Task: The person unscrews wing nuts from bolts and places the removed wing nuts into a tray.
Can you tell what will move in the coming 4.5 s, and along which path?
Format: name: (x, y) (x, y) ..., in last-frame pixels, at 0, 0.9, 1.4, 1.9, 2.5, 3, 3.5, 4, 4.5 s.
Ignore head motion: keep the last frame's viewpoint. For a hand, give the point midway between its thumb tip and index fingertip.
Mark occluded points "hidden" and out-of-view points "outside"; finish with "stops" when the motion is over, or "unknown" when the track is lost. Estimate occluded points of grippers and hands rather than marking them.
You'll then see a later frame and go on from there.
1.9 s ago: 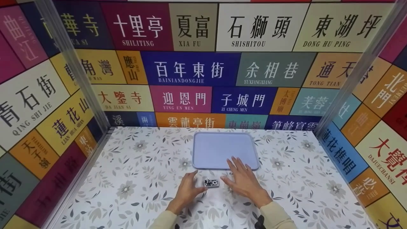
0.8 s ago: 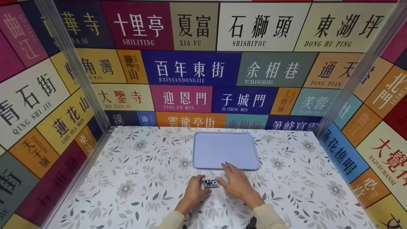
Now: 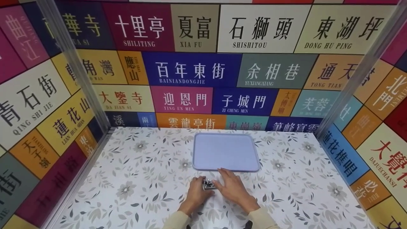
small metal bolt and wing nut assembly: (210, 184) (209, 184) (211, 180) (211, 177) stops
right hand: (220, 171) (216, 172) (216, 172) (215, 171) stops

